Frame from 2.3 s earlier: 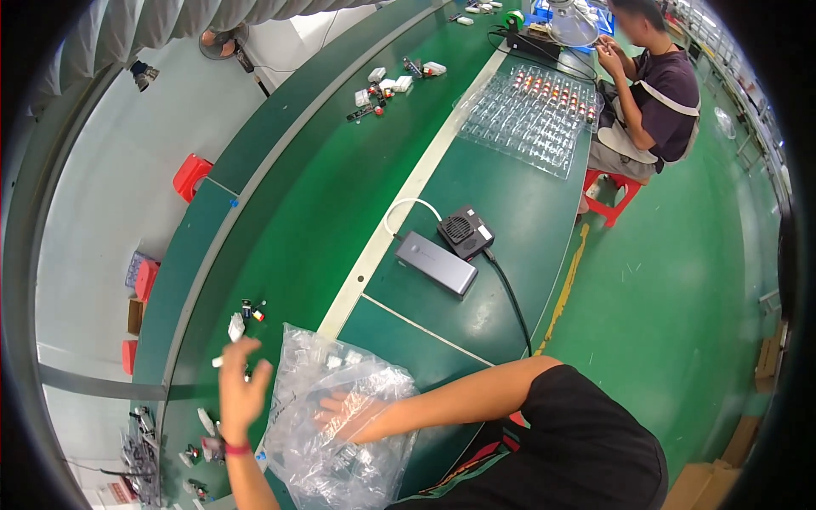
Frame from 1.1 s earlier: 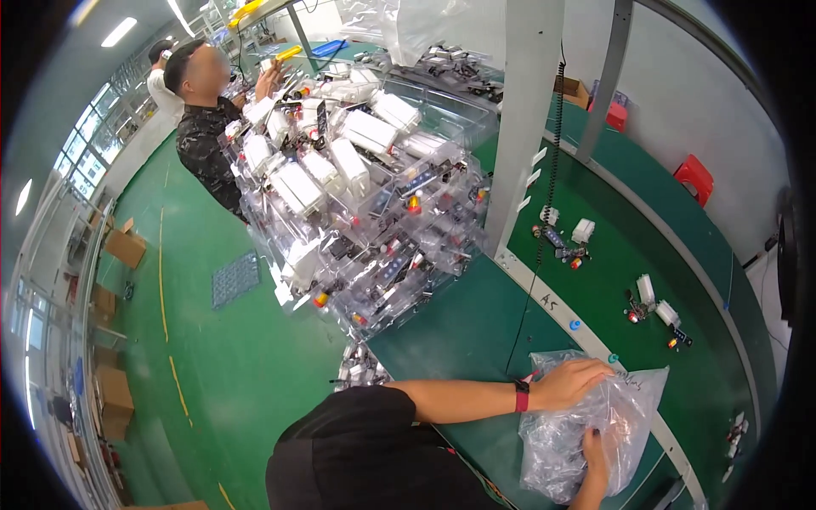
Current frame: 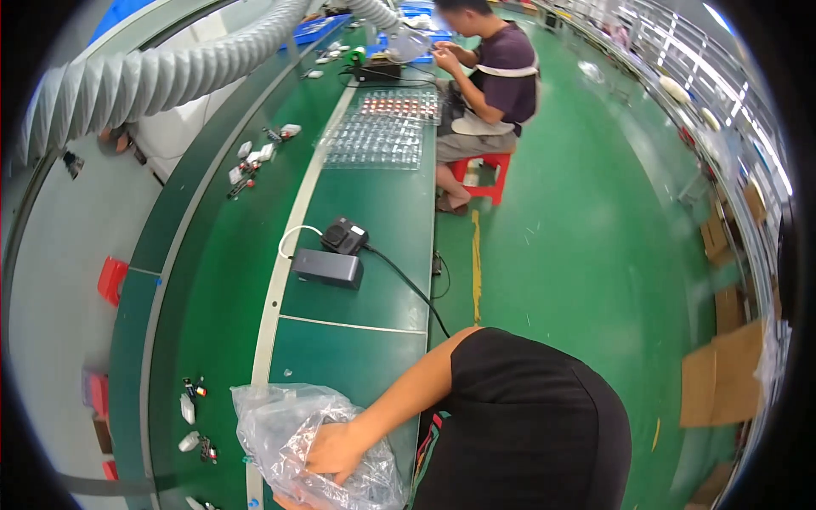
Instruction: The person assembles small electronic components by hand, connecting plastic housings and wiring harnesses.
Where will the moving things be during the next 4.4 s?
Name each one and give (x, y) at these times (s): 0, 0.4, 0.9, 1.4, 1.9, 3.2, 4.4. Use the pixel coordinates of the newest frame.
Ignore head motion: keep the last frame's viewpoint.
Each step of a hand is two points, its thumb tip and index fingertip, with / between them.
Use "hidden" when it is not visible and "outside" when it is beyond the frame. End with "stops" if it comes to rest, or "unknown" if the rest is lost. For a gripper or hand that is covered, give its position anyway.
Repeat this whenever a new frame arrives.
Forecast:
clear plastic bag of parts: (312, 446) (310, 436) (312, 449) (301, 459) (317, 456) (327, 451) (330, 450)
small blue cap: (254, 502) (254, 502) (254, 502) (254, 502) (254, 502) (250, 498) outside
left hand: (294, 481)/(274, 472) (265, 480)/(250, 472) outside/(350, 499) (350, 498)/(342, 480) (390, 487)/(371, 463) (255, 491)/(251, 492) (249, 495)/(231, 496)
right hand: (338, 484)/(308, 465) (310, 453)/(286, 438) (306, 437)/(298, 429) (365, 435)/(309, 432) (351, 437)/(318, 435) (361, 424)/(330, 422) (358, 420)/(332, 413)

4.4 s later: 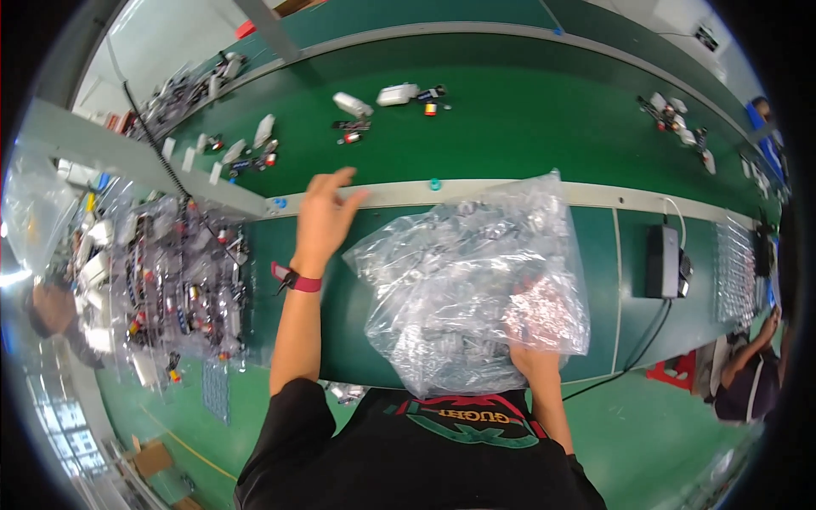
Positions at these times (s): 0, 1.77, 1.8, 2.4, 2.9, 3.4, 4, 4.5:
white housing with wired circuit board: (640, 93) (640, 93) (640, 93) (640, 93) (640, 93) (605, 130) (474, 191) (388, 153)
left hand: (365, 195)/(350, 170) (279, 161)/(279, 155) (287, 157)/(287, 152) (372, 211)/(367, 215) (374, 213)/(370, 222) (422, 205)/(413, 204) (475, 197)/(491, 186) (411, 168)/(407, 138)
right hand: (516, 318)/(522, 289) (514, 342)/(510, 323) (516, 343)/(511, 325) (585, 217)/(577, 201) (639, 123)/(647, 123) (627, 105)/(637, 111) (597, 283)/(567, 286) (490, 322)/(492, 315)

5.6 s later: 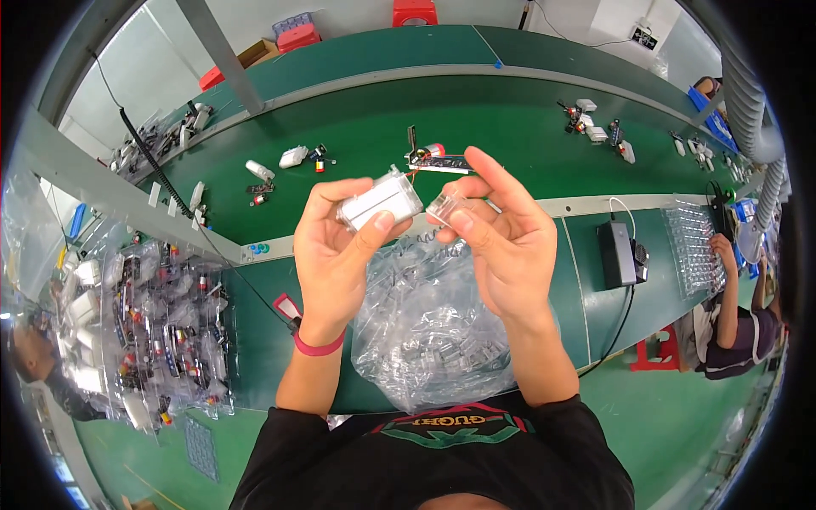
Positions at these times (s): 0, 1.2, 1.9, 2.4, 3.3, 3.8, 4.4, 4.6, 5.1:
white housing with wired circuit board: (380, 204) (374, 249) (390, 247) (414, 233) (322, 191) (300, 182) stops
white housing with wired circuit board: (585, 120) (585, 120) (585, 120) (585, 120) (585, 120) (552, 140) (481, 184) (446, 220) (435, 235)
clear plastic end cap: (444, 209) (446, 246) (443, 240) (451, 230) hidden hidden hidden hidden hidden
clear plastic end cap: hidden hidden hidden hidden hidden hidden hidden (492, 298) (480, 279)
left hand: (386, 215)/(371, 182) (422, 264)/(390, 229) (435, 263)/(406, 226) (404, 240)/(411, 206) (513, 124)/(515, 115) (564, 133)/(572, 116) (464, 167)/(476, 153) (437, 221)/(442, 191) (433, 251)/(434, 218)
right hand: (471, 206)/(460, 165) (483, 223)/(438, 255) (481, 225)/(435, 293) (479, 214)/(453, 272) (459, 345)/(461, 333) (479, 356)/(473, 334) (516, 299)/(507, 278) (503, 293)/(493, 255) (488, 286)/(476, 259)

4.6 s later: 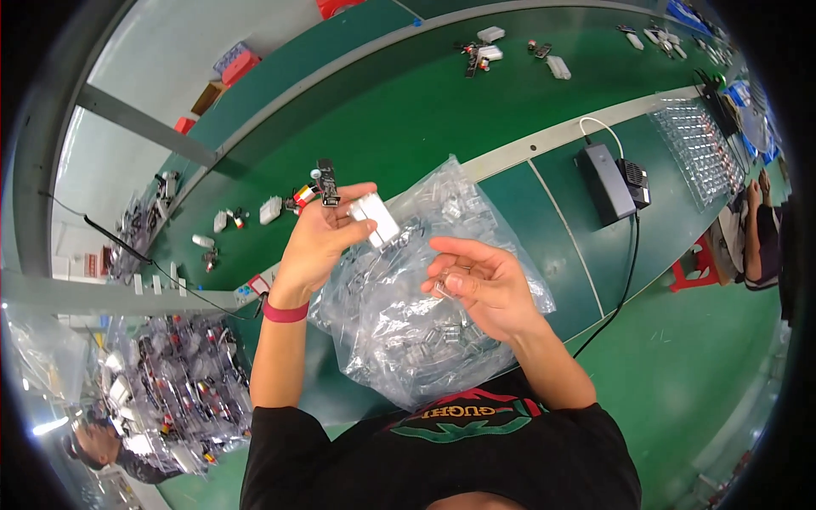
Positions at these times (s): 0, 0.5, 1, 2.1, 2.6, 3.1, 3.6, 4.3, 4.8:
white housing with wired circuit board: (375, 219) (359, 243) (381, 253) (381, 254) (387, 270) (394, 271) (394, 239) (379, 252) (343, 256)
clear plastic end cap: (442, 288) (428, 270) (435, 237) (433, 246) (447, 279) (445, 275) (439, 218) (424, 241) (432, 227)
left hand: (369, 222)/(370, 186) (368, 257)/(365, 220) (391, 265)/(385, 227) (422, 266)/(394, 224) (430, 297)/(412, 249) (431, 295)/(415, 249) (398, 248)/(401, 204) (402, 265)/(388, 219) (357, 259)/(348, 216)
right hand: (451, 281)/(434, 239) (436, 276)/(422, 247) (436, 253)/(443, 205) (435, 266)/(444, 227) (471, 264)/(433, 327) (470, 258)/(433, 332) (471, 202)/(441, 267) (417, 252)/(420, 238) (432, 235)/(425, 212)

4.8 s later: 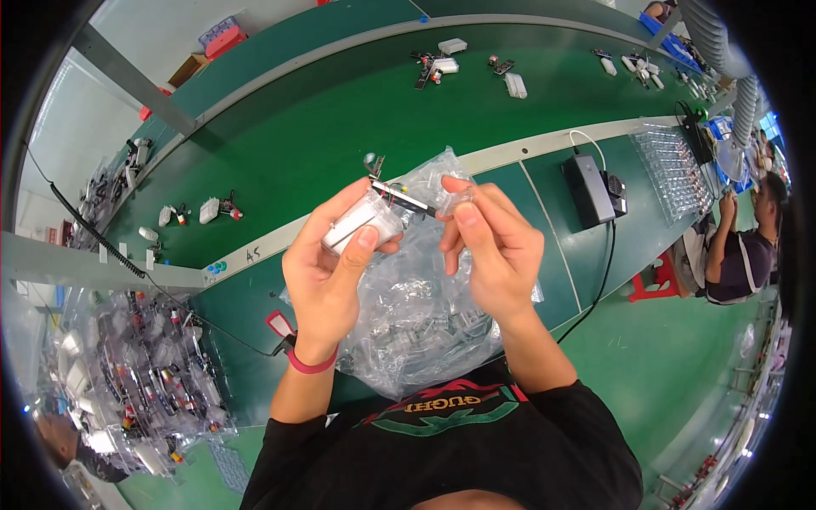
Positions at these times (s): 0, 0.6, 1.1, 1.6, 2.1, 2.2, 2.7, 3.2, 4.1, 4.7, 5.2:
white housing with wired circuit board: (361, 224) (355, 246) (355, 247) (346, 265) (368, 272) (368, 273) (339, 242) (259, 169) (223, 190) stops
white housing with wired circuit board: (445, 65) (445, 65) (445, 65) (445, 65) (445, 65) (445, 65) (445, 65) (445, 65) (423, 69) (438, 56) (394, 149)
clear plastic end cap: (454, 204) (425, 231) (422, 230) (419, 265) (433, 277) (435, 277) (409, 212) hidden hidden hidden hidden
clear plastic end cap: hidden hidden hidden hidden hidden hidden hidden hidden hidden (502, 233) (479, 233)
left hand: (373, 229)/(365, 185) (396, 254)/(385, 203) (407, 253)/(388, 203) (404, 281)/(388, 225) (419, 304)/(415, 241) (422, 302)/(415, 239) (375, 249)/(375, 195) (243, 162)/(251, 163) (393, 91)/(396, 67) (368, 62)/(361, 49) (295, 179)/(299, 140)
right hand: (456, 211)/(447, 190) (434, 239)/(440, 223) (429, 239)/(436, 231) (432, 251)/(415, 283) (455, 257)/(419, 319) (456, 256)/(426, 316) (445, 184)/(411, 253) (416, 308)/(413, 286) (451, 317)/(440, 303) (509, 238)/(505, 201) (484, 247)/(480, 227)

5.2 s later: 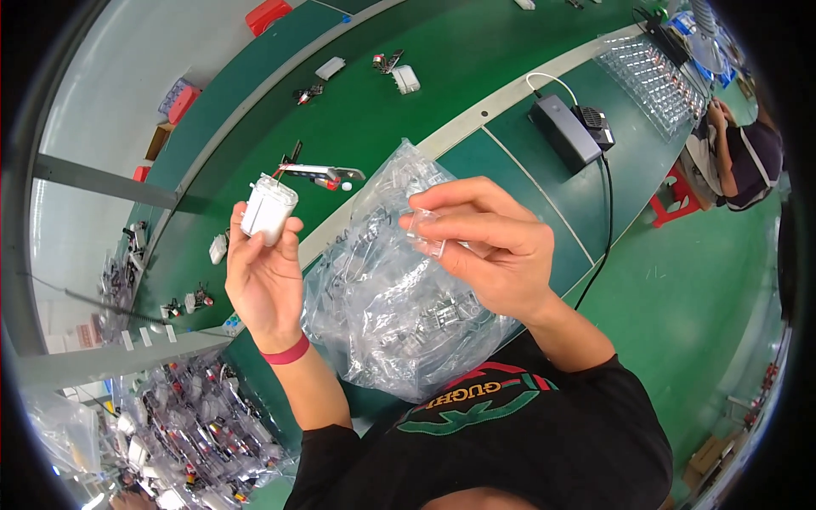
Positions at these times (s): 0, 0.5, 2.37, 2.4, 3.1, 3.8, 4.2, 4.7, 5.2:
white housing with wired circuit board: (268, 210) (289, 221) (364, 288) (364, 291) (377, 273) (231, 209) stops
white housing with wired circuit board: (330, 68) (330, 68) (330, 68) (330, 68) (330, 68) (330, 68) (307, 81) (265, 122) (261, 228)
clear plastic end cap: (426, 233) (398, 223) (431, 298) (432, 302) (425, 270) hidden hidden hidden hidden
left hand: (250, 235)/(245, 197) (276, 237)/(297, 195) (399, 316)/(363, 276) (401, 324)/(371, 281) (408, 292)/(377, 261) (224, 176)/(206, 177) (299, 107)/(290, 81) (255, 154)/(254, 132) (287, 232)/(283, 199)
right hand: (440, 245)/(421, 229) (410, 245)/(395, 184) (438, 280)/(419, 323) (442, 285)/(422, 333) (431, 245)/(437, 321) (422, 320)/(436, 310) (403, 292)/(401, 274) (430, 292)/(421, 276) (433, 306)/(408, 276)

